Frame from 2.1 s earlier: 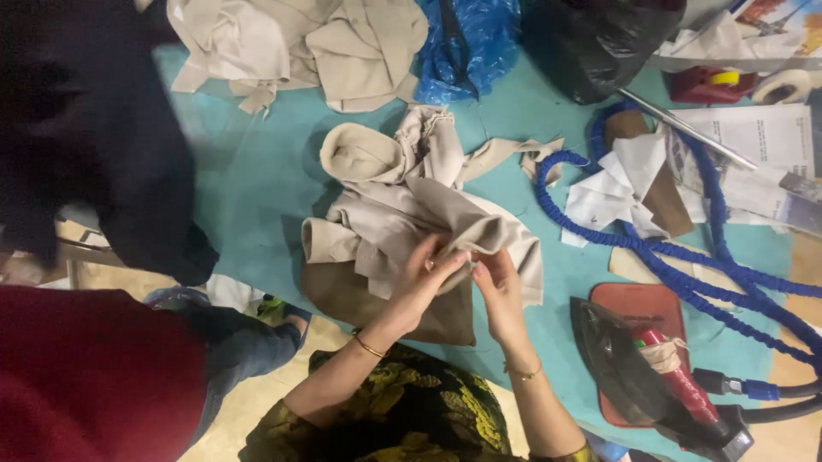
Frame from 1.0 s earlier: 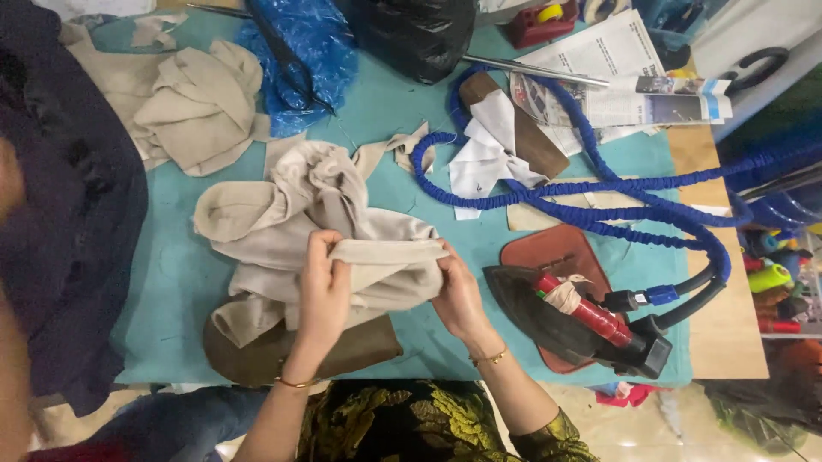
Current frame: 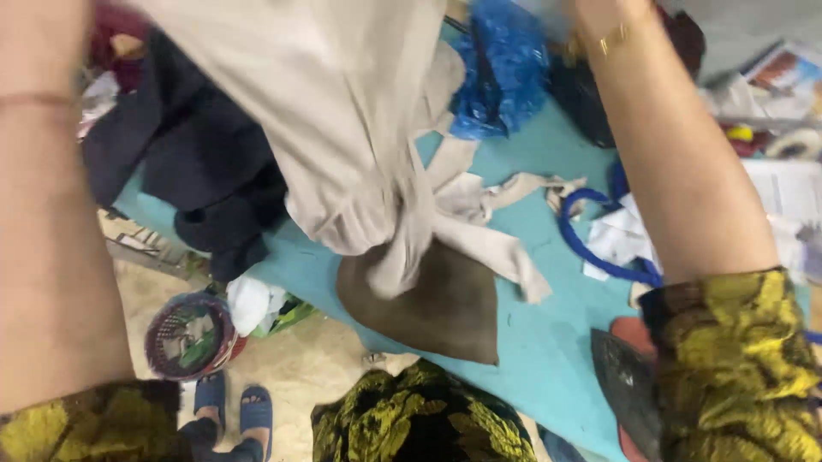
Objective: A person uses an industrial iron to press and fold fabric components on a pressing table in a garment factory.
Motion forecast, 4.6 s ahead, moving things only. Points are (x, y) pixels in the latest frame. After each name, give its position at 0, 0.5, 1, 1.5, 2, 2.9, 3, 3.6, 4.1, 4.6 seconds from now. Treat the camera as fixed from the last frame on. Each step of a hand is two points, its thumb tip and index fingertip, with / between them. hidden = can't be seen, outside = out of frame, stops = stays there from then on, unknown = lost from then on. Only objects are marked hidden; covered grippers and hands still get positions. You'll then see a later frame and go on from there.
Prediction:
beige satin blouse: (360, 122) (305, 147) (353, 212) (351, 205) (353, 207) (358, 211) (352, 215) (367, 228) (400, 240) (395, 242)
brown pressing pad: (430, 302) (430, 302) (439, 319) (459, 327) (471, 297) (485, 308) stops
left hand: (222, 95)/(208, 74) (298, 258)/(304, 248) (382, 311)/(385, 295) (395, 287)/(394, 284) (419, 305)/(434, 287) (382, 335)/(390, 324) (371, 341)/(376, 329) (272, 231)/(268, 208) (394, 205)/(387, 196) (386, 206)/(385, 206)
right hand: (498, 90)/(486, 86) (474, 118)/(449, 120) (486, 290)/(486, 282) (521, 333)/(513, 330) (515, 296)/(494, 302) (438, 318)/(441, 278) (447, 287)/(434, 259) (531, 279)/(514, 253) (553, 310)/(561, 297) (504, 334)/(505, 320)

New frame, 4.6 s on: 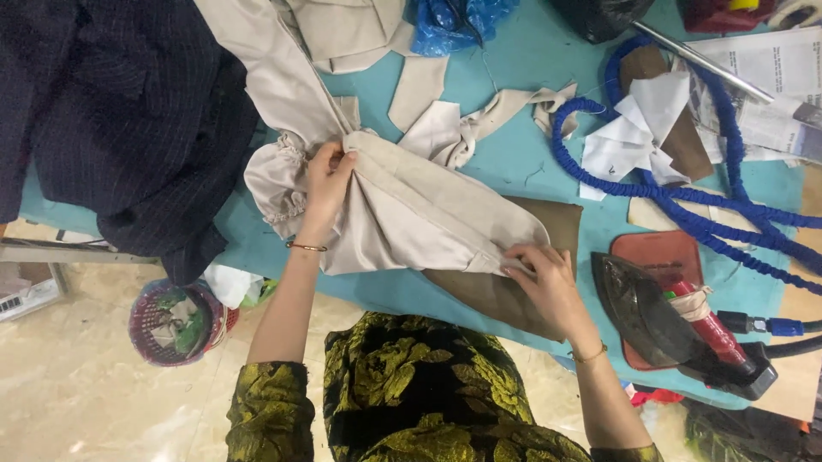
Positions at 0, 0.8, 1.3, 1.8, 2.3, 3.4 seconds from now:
beige satin blouse: (372, 193) (365, 199) (362, 204) (378, 225) (346, 191) (351, 183)
left hand: (352, 150)/(351, 149) (460, 251)/(429, 241) (435, 268)/(427, 260) (372, 231)/(316, 216) (263, 220)/(228, 208) (449, 207)/(453, 178)
right hand: (507, 271)/(506, 256) (472, 278)/(467, 266) (394, 164)/(369, 140) (359, 214)/(347, 214) (384, 61)/(371, 58) (533, 308)/(553, 300)

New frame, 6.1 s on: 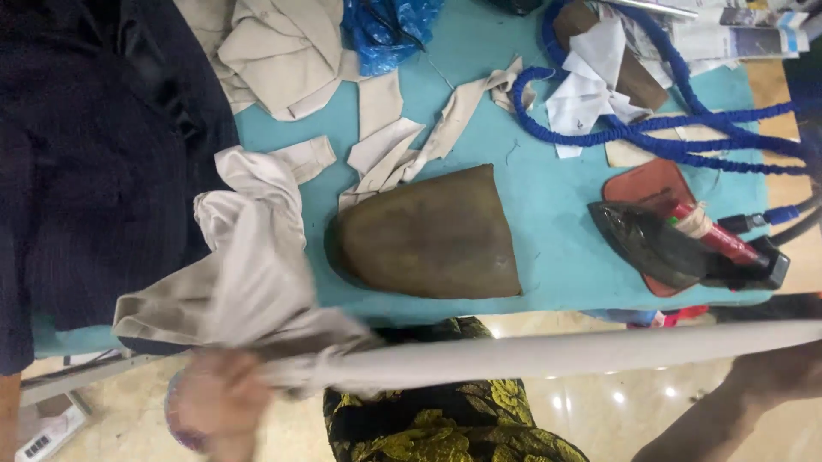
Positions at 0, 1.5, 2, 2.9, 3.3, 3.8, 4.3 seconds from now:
beige satin blouse: (263, 302) (327, 253) (300, 249) stops
steam iron with red handle: (683, 244) (683, 244) (668, 242) (472, 251) (459, 249) (504, 267) (449, 254)
left hand: (249, 371)/(254, 343) (423, 275)/(399, 236) (517, 310)/(517, 258) (360, 253)/(354, 222) (341, 242)/(341, 217) (403, 293)/(398, 262) (328, 266)/(312, 252)

